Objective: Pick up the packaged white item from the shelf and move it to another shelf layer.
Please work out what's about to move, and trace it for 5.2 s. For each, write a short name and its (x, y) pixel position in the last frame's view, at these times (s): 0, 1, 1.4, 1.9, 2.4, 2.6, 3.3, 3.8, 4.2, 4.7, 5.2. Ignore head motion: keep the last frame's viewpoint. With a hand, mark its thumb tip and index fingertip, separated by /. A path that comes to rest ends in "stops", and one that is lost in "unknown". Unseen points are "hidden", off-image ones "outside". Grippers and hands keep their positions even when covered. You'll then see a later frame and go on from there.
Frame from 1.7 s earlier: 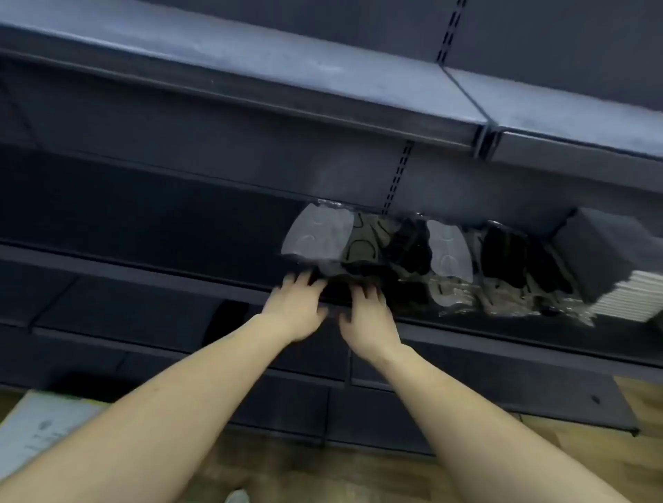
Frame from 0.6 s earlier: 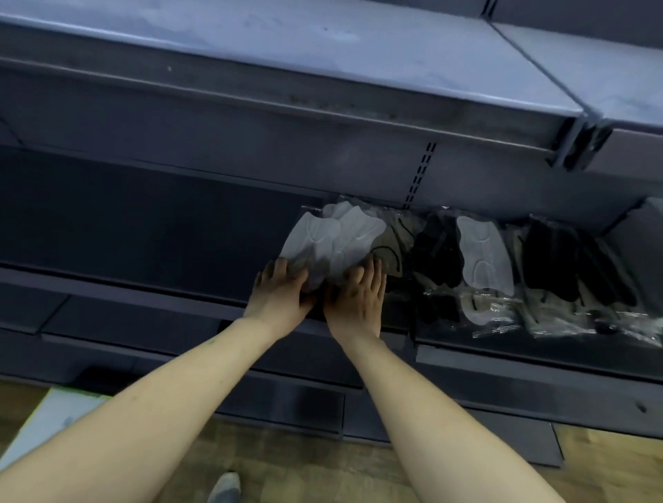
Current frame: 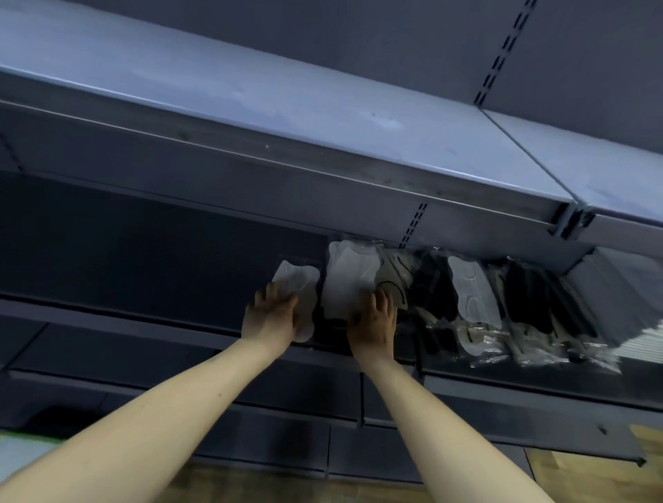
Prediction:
white packaged face mask: (293, 299) (294, 298) (269, 289) stops
bunch of white packaged face masks: (350, 278) (348, 276) (336, 277) (312, 277) (294, 275) stops
stack of off-white packaged masks with black loops: (393, 278) (393, 278) (393, 278) (393, 278) (377, 284) (371, 288) (387, 299) (377, 293) (381, 287) (382, 298) (394, 306)
left hand: (300, 313)/(294, 300) (311, 303)/(298, 286) (349, 320)/(350, 286) (326, 301)/(333, 275) (347, 310)/(346, 289) (364, 316)/(366, 298) (384, 322)/(374, 304) (377, 313)/(369, 273) (371, 295)/(366, 284) (369, 301)/(365, 283) (404, 359)/(374, 294)
right hand: (353, 315)/(365, 291) (348, 295)/(363, 275) (360, 307)/(363, 295) (362, 313)/(374, 297) (392, 310)/(393, 298) (375, 314)/(380, 303) (440, 308)/(456, 289) (414, 305)/(428, 294) (386, 303)/(388, 297) (410, 306)/(421, 285) (414, 305)/(419, 295)

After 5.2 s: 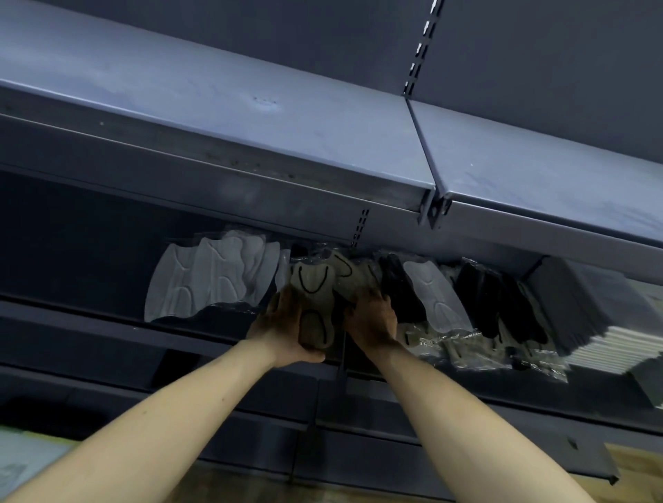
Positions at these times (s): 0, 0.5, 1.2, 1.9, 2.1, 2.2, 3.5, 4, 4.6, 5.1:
stack of off-white packaged masks with black loops: (314, 303) (312, 293) (316, 299) (315, 294) (313, 289) (311, 289) (312, 289) (317, 281) (319, 281) (321, 292)
left hand: (325, 358)/(306, 291) (332, 340)/(289, 270) (318, 350)/(325, 305) (312, 345)/(322, 306) (311, 342)/(318, 296) (311, 344)/(306, 289) (337, 345)/(299, 279) (350, 315)/(316, 278) (359, 311)/(309, 274) (306, 327)/(305, 301)
right hand: (350, 304)/(359, 294) (307, 306)/(309, 304) (368, 298)/(372, 278) (346, 290)/(349, 288) (313, 286)/(316, 292) (322, 288)/(320, 289) (385, 291)/(387, 284) (386, 290)/(386, 279) (351, 268)/(356, 271) (338, 286)/(341, 276)

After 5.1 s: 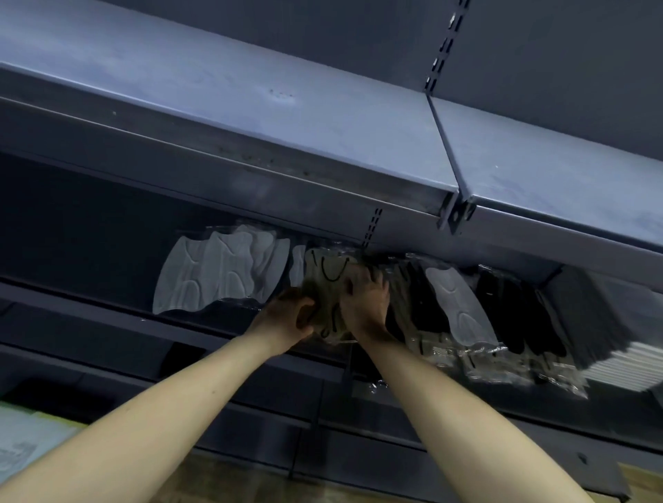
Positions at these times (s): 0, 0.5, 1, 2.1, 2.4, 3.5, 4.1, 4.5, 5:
stack of off-white packaged masks with black loops: (330, 292) (332, 290) (333, 290) (314, 324) (307, 337) (301, 339) (257, 353) (190, 402) outside
left hand: (314, 327)/(314, 300) (343, 319)/(324, 282) (332, 311)/(319, 283) (315, 366)/(309, 301) (276, 364)/(314, 306) (260, 346)/(296, 311) (185, 376)/(224, 320) (92, 452)/(142, 369) outside
right hand: (347, 287)/(351, 276) (352, 298)/(368, 283) (336, 308)/(361, 281) (305, 351)/(329, 290) (305, 372)/(320, 293) (332, 367)/(318, 331) (309, 384)/(292, 332) (265, 439)/(239, 375) outside

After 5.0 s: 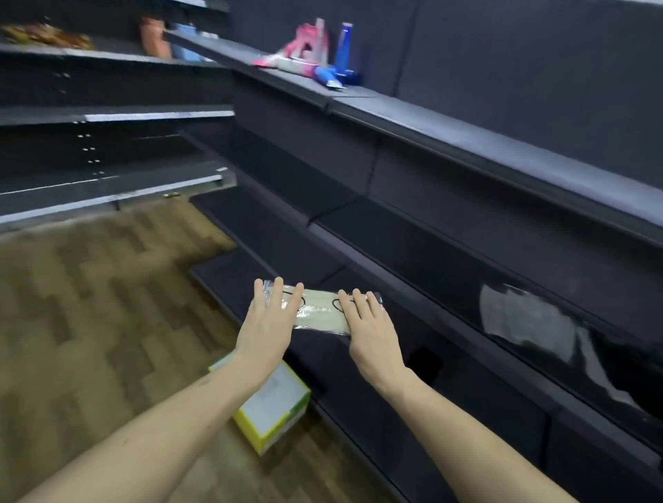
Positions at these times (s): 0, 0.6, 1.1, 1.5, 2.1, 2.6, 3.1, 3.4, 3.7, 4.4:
stack of off-white packaged masks with black loops: (320, 310) (167, 257) (175, 213) (211, 191) (262, 182) (272, 183) (292, 177) (303, 172) stops
left hand: (257, 343)/(282, 300) (101, 258)/(114, 224) (123, 200)/(135, 174) (162, 172)/(172, 148) (226, 156)/(235, 141) (244, 159)/(250, 147) (264, 156)/(269, 147) (272, 153)/(277, 142) (275, 152)/(279, 144) (264, 154)/(269, 148)
right hand: (356, 334)/(345, 297) (182, 249)/(180, 236) (187, 205)/(189, 198) (218, 189)/(218, 173) (257, 175)/(260, 161) (264, 170)/(276, 164) (272, 169)/(291, 163) (286, 162)/(304, 158) stops

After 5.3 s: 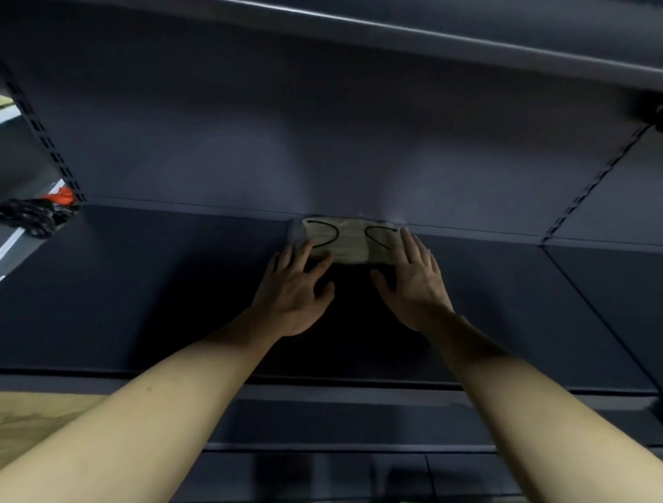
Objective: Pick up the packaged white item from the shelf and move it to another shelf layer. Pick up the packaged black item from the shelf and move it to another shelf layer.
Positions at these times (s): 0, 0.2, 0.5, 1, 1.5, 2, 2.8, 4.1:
left hand: (332, 282)/(331, 248) (330, 281)/(324, 246) (321, 289)/(309, 253) (554, 452)/(519, 383) outside outside outside outside
right hand: (374, 272)/(391, 232) (378, 281)/(389, 255) (388, 295)/(415, 261) (635, 461)/(629, 397) unknown

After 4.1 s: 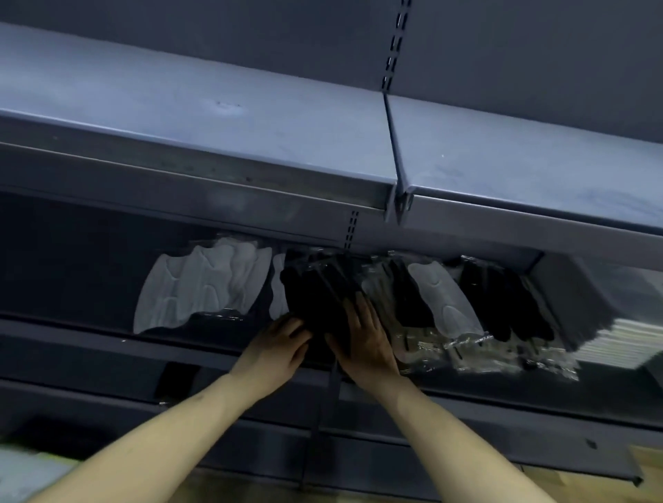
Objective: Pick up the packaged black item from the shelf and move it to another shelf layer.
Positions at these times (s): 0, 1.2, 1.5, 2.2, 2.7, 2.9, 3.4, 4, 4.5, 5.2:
stack of black packaged masks: (319, 296) (296, 292) (291, 291) (297, 313) (296, 321) (294, 325) (298, 324) (296, 326) (297, 336) (304, 331)
left hand: (305, 345)/(309, 340) (273, 337)/(285, 321) (269, 337)/(281, 315) (284, 373)/(288, 293) (280, 371)/(291, 302) (275, 375)/(290, 308) (274, 372)/(286, 313) (275, 369)/(290, 306) (275, 372)/(293, 305) (277, 350)/(292, 295)
right hand: (327, 331)/(348, 296) (315, 333)/(329, 280) (300, 329)/(323, 284) (310, 352)/(315, 299) (300, 379)/(307, 302) (304, 372)/(301, 308) (304, 376)/(321, 300) (301, 376)/(319, 305) (299, 373)/(318, 310) (307, 361)/(334, 301)

